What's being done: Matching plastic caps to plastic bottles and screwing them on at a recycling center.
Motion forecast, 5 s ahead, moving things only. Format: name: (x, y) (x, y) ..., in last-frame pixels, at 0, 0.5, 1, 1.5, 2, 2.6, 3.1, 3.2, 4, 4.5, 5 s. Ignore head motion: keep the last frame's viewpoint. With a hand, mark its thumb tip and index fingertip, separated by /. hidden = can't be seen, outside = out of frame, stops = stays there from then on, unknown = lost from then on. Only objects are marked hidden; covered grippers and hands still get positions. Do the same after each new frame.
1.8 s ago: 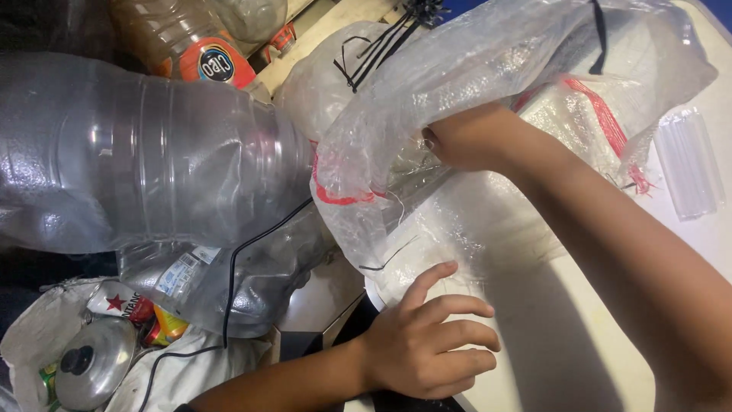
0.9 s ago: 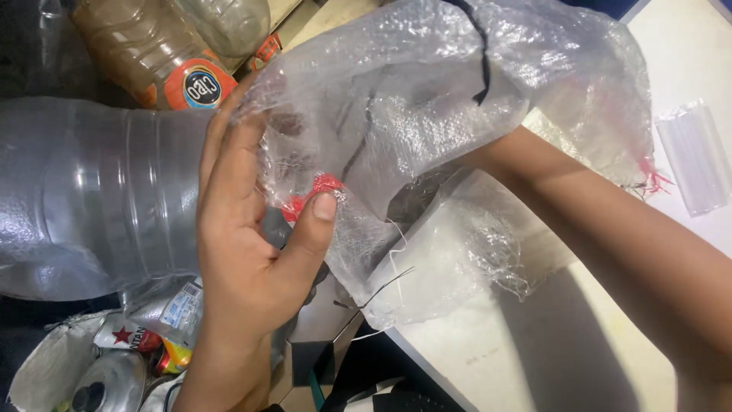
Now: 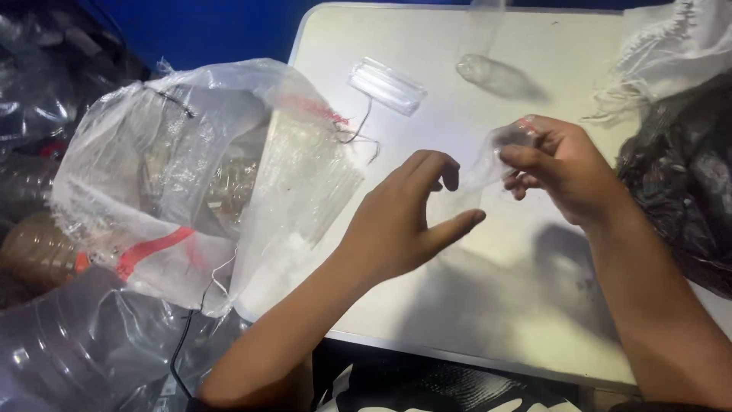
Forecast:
clear plastic bottle with red neck ring: (480, 172) (521, 176) (591, 173) stops
black plastic bag of caps: (686, 177) (686, 177) (686, 177) (686, 177) (686, 177) (686, 177) outside outside outside outside (730, 203)
left hand: (472, 220)/(456, 186) (487, 166)/(463, 158) (477, 164)/(481, 140) (557, 107)/(602, 94) (589, 89)/(677, 94) (678, 244)/outside (670, 246)/(697, 233) (686, 230)/(720, 210) (661, 157)/(626, 122) (721, 124)/(656, 100) (694, 123)/(695, 47)
right hand: (512, 150)/(499, 141) (497, 186)/(504, 157) (519, 182)/(525, 173) (718, 208)/(722, 206) outside outside outside outside outside outside outside

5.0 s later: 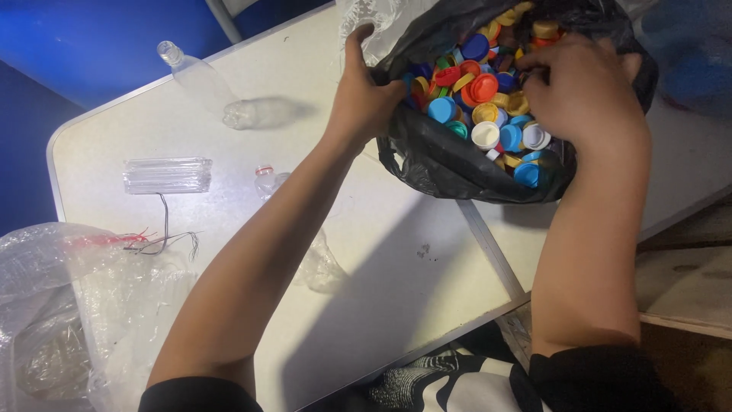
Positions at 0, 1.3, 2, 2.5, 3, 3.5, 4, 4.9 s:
clear plastic bottle with red neck ring: (307, 240) (307, 240) (307, 240) (266, 245) (251, 272) (262, 263) (269, 259) (251, 261)
red bottle cap: hidden (478, 50) (472, 56) (316, 235) (304, 241) (304, 241) (304, 241) (311, 229)
black plastic bag of caps: (509, 101) (512, 99) (486, 104) stops
left hand: (407, 86)/(366, 27) (410, 47)/(402, 5) (333, 132)/(325, 80) (283, 231)/(242, 202) (232, 271)/(217, 247) (233, 274)/(224, 250) (259, 273)/(242, 245) (263, 296)/(240, 292)
right hand: (528, 86)/(517, 67) (503, 56)/(496, 29) (478, 60)/(485, 45) (316, 232)/(319, 221) (320, 227)/(319, 218) (314, 218)/(311, 184) (307, 196)/(312, 182) (315, 242)/(308, 224)

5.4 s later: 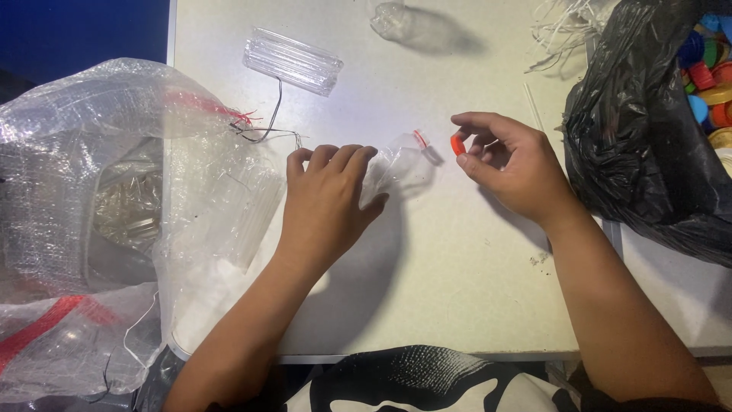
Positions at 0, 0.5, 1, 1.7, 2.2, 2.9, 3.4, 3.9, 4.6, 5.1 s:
clear plastic bottle with red neck ring: (375, 174) (382, 185) (382, 187) (369, 147) (454, 87) (465, 88) outside outside outside hidden
red bottle cap: (457, 145) (432, 162) (428, 162) (399, 80) outside outside hidden hidden hidden hidden
white woven sack: (572, 25) (572, 25) (572, 25) (572, 25) (572, 25) (572, 25) (572, 25) outside outside outside
left hand: (387, 203)/(367, 146) (370, 210)/(370, 168) (372, 212)/(370, 171) (376, 177)/(357, 132) (404, 129)/(400, 97) (425, 153)/(420, 136) outside outside outside outside
right hand: (460, 162)/(457, 138) (440, 177)/(429, 153) (428, 177)/(428, 162) (423, 185)/(423, 160) (454, 158)/(444, 138) (458, 155)/(463, 115) outside outside outside outside

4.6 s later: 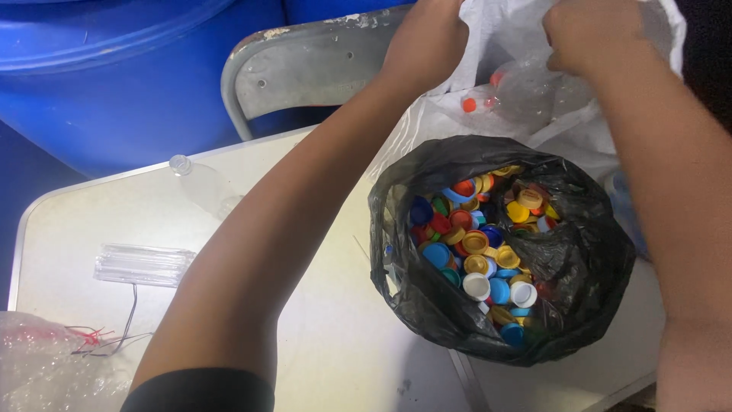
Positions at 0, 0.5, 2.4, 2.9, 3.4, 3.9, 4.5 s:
white woven sack: (538, 86) (524, 90) (550, 100) (382, 128) stops
left hand: (451, 27)/outside (453, 41)/(465, 10) (426, 71)/(416, 67) (373, 157)/(361, 114) (268, 344)/(249, 296) (207, 406)/(210, 378) outside/(217, 395)
right hand: (562, 61)/(558, 39) (537, 92)/(549, 68) unknown

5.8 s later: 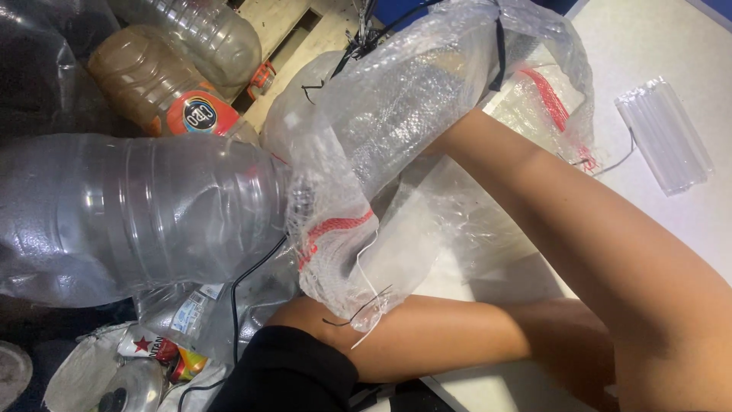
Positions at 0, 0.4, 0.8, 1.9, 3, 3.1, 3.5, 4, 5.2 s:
crumpled clear bottle with red neck ring: hidden hidden hidden (715, 332) outside stops
translucent woven sack with red stripe: (429, 160) (445, 159) (432, 165) (674, 215) stops
left hand: (617, 408)/(669, 383) (623, 405)/(668, 386) (633, 404)/(673, 389) outside outside outside outside outside outside
right hand: (395, 147)/(377, 132) (394, 144)/(375, 126) (414, 143)/(394, 122) outside outside outside outside outside outside

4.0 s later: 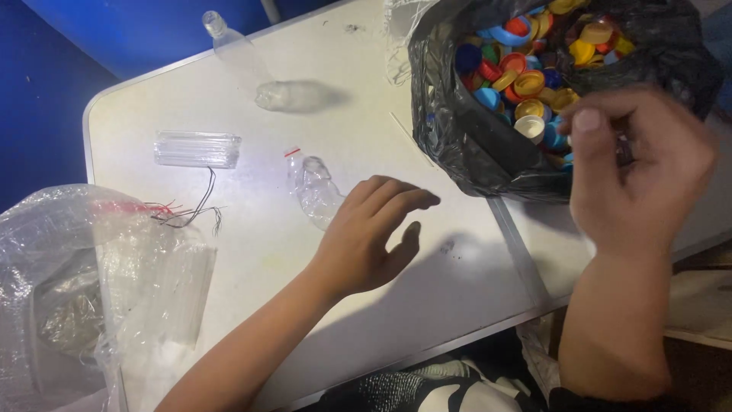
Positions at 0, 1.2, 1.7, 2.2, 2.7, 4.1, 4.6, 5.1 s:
left hand: (405, 219)/(419, 196) (523, 140)/(533, 114) (522, 144)/(531, 120) (520, 144)/(529, 121) (520, 149)/(531, 125) stops
right hand: (560, 137)/(553, 140) (708, 47)/(693, 42) (603, 76)/(652, 33) (656, 52)/(629, 49) (593, 61)/(612, 46) (581, 90)/(602, 44) (594, 86)/(618, 42) (635, 66)/(638, 48)

